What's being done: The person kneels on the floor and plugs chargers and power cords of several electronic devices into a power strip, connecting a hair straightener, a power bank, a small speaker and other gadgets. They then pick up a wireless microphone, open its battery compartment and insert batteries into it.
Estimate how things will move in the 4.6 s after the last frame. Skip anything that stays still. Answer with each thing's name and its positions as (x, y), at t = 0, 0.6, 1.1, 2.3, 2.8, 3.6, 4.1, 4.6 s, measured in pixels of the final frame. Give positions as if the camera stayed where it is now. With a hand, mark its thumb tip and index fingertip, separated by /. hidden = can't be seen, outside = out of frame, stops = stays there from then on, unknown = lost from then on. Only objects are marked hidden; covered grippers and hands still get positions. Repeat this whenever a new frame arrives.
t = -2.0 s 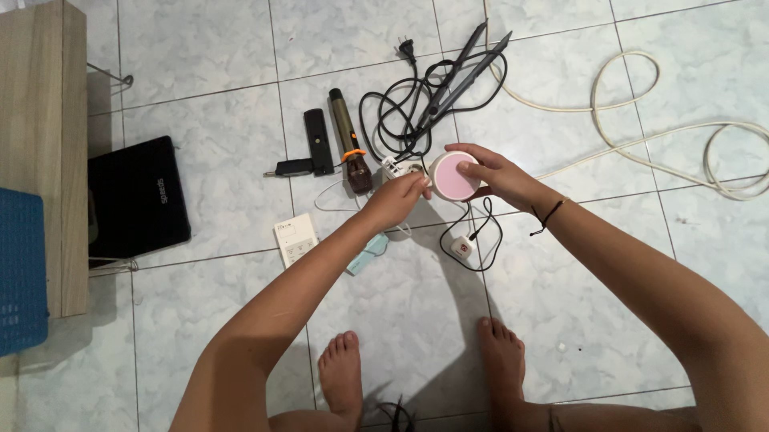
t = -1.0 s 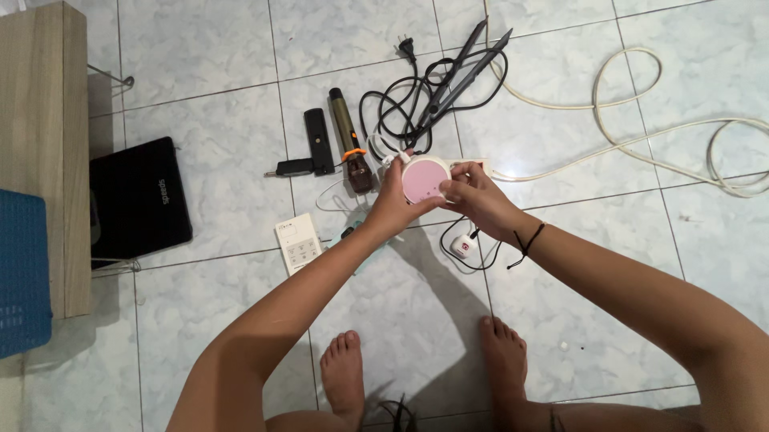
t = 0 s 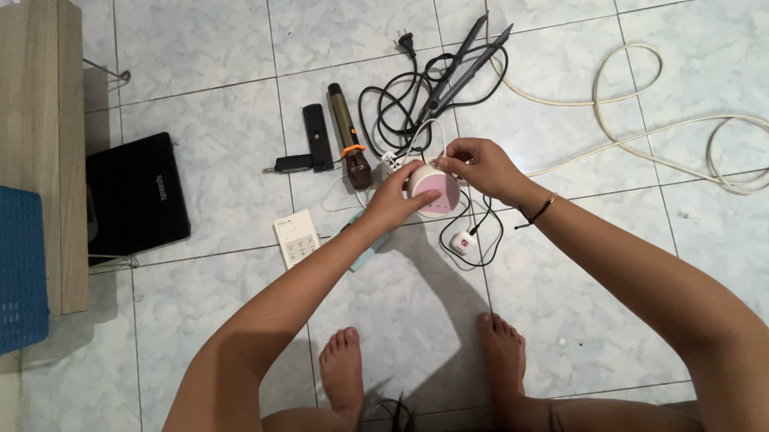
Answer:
small round pink and white speaker: (434, 191) (433, 186) (430, 193) (426, 197) (427, 203) (427, 205) (420, 194) (424, 199)
short white charging cable: (430, 121) (427, 114) (430, 120) (431, 148) (425, 151) (421, 146) (405, 136) (392, 159)
left hand: (437, 196)/(423, 164) (437, 186)/(421, 158) (431, 193)/(421, 166) (427, 203)/(419, 164) (430, 206)/(423, 171) (427, 202)/(422, 181) (419, 189)/(417, 175) (415, 180)/(419, 162)
right hand: (441, 164)/(444, 168) (438, 158)/(442, 161) (437, 161)/(440, 168) (442, 169)/(437, 158) (438, 177)/(430, 160) (435, 175)/(429, 155) (435, 170)/(428, 169) (435, 205)/(424, 174)

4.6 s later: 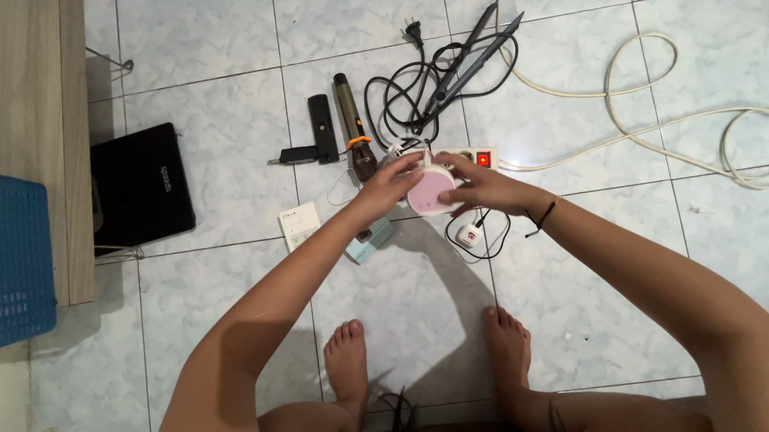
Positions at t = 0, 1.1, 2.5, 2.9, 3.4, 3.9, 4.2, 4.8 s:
small round pink and white speaker: (430, 191) (421, 228) (431, 213) (428, 215) stops
left hand: (421, 171)/(426, 153) (376, 188)/(376, 197) (399, 151)/(402, 148) (392, 162)/(398, 151) (348, 197)/(352, 172) (327, 205)/(328, 176) (329, 195)/(327, 168) (362, 152)/(356, 129)
right hand: (442, 198)/(431, 165) (427, 228)/(418, 207) (438, 213)/(435, 198) (446, 213)/(445, 202) (440, 188)/(444, 180) (374, 104)/(373, 85) (384, 118)/(378, 104) (446, 116)/(436, 113)

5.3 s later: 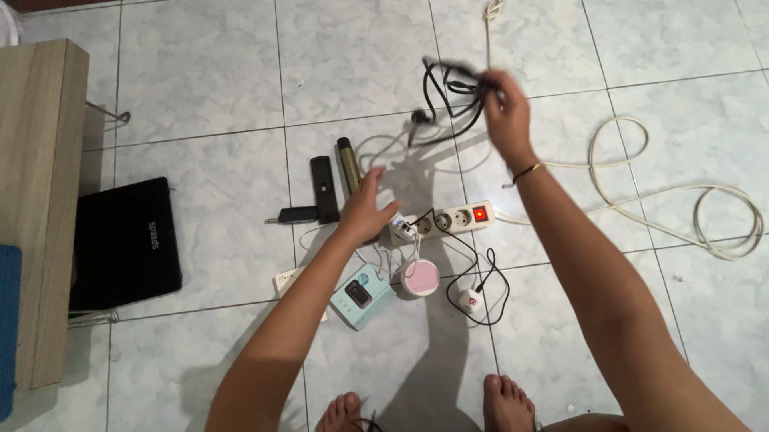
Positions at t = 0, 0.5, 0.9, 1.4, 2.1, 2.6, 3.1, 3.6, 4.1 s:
gray hair straightener with black cord: (466, 79) (453, 125) (452, 161) (422, 187) (431, 162) (437, 161) (443, 164) (435, 164) (435, 164)
left hand: (399, 203)/(383, 167) (440, 209)/(412, 146) (411, 183)/(443, 150) (386, 203)/(403, 176) (414, 185)/(410, 154) (410, 174)/(420, 136) (423, 189)/(425, 140) (416, 168)/(398, 116) (433, 234)/(431, 226)
right hand: (485, 90)/(481, 78) (541, 67)/(534, 65) (583, 98)/(566, 93) (748, 157)/(739, 148) (643, 279)/(655, 277) (648, 281)/(647, 271) (615, 210)/(617, 193) (443, 211)/(445, 197) (487, 191)/(498, 192)

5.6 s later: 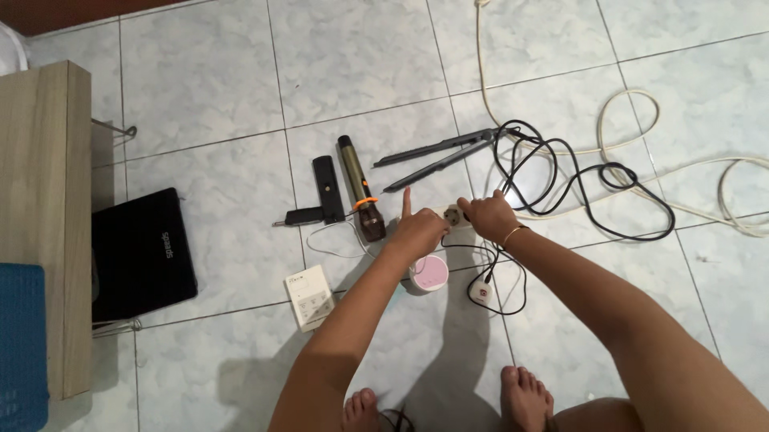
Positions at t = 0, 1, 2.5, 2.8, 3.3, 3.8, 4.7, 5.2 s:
wireless microphone with orange ring: (361, 188) (361, 188) (361, 188) (361, 188) (361, 188) (354, 179) (324, 253) (337, 311)
left hand: (438, 232)/(443, 237) (436, 235)/(444, 240) (409, 212)/(416, 193) (350, 209)/(350, 206) (367, 212)/(364, 210) (392, 214)/(365, 204) (279, 227)/(276, 219) (246, 219)/(311, 180)
right hand: (472, 217)/(470, 210) (470, 219)/(467, 214) (448, 212)/(456, 192) (402, 194)/(405, 182) (365, 225)/(350, 217) (385, 198)/(375, 187) (386, 255)/(382, 234) (373, 315)/(376, 311)

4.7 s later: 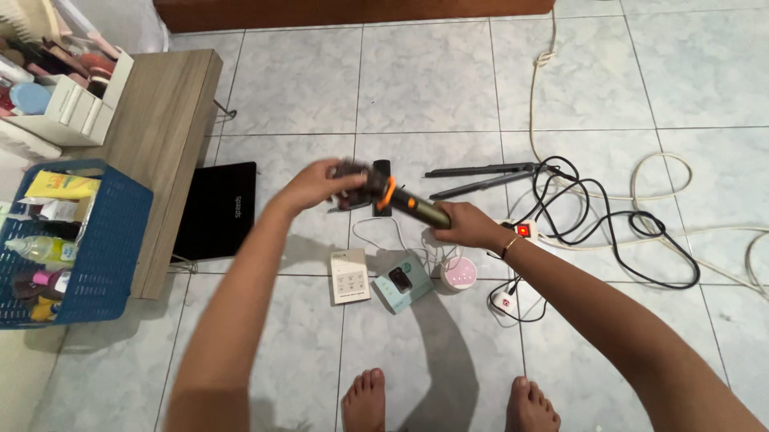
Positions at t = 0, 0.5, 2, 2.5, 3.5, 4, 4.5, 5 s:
wireless microphone with orange ring: (396, 198) (412, 227) (411, 170) (385, 157) (396, 182) (401, 176) (413, 177) (410, 175)
left hand: (362, 180)/(357, 179) (352, 154)/(398, 144) (421, 150)/(424, 154) (398, 133)/(397, 129) (413, 158)/(412, 154) (421, 159)/(419, 154) (433, 161)/(431, 161) (427, 159)/(427, 157)
right hand: (434, 233)/(433, 216) (427, 249)/(427, 251) (428, 191)/(418, 213) (418, 184)/(401, 193) (415, 206)/(410, 211) (408, 215)/(415, 207) (414, 223)/(415, 214) (438, 211)/(432, 213)

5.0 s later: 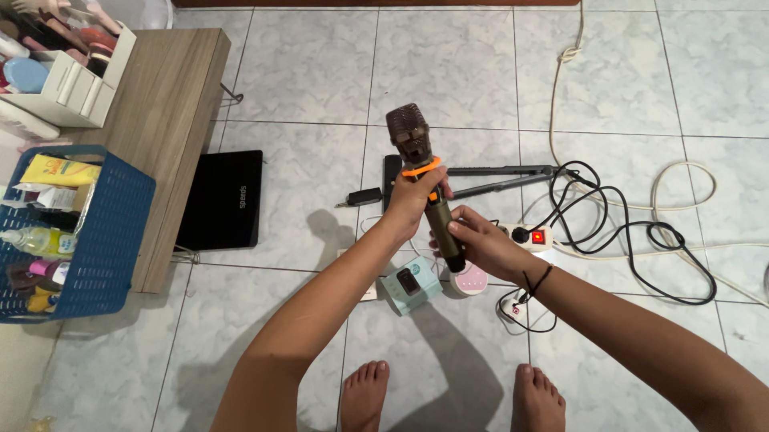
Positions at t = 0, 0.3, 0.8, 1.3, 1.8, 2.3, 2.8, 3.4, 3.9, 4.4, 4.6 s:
wireless microphone with orange ring: (430, 192) (435, 200) (434, 199) (432, 203) (434, 210) (436, 208) (439, 208) (437, 209) (421, 205) (421, 209) (426, 210)
left hand: (443, 169)/(443, 167) (447, 174)/(448, 173) (448, 176)/(446, 173) (448, 181)/(446, 183) (448, 183)/(447, 195) (448, 183)/(447, 182) (457, 185)/(451, 182) (454, 187)/(448, 186) (433, 179)/(432, 180) (435, 186)/(435, 185) (441, 189)/(439, 186)
right hand: (452, 224)/(444, 224) (459, 218)/(433, 238) (430, 239)/(432, 235) (436, 244)/(437, 235) (445, 237)/(419, 242) (433, 247)/(437, 223) (432, 246)/(443, 223) (437, 246)/(437, 225) (442, 234)/(429, 234) (434, 234)/(418, 234) (423, 245)/(437, 233)

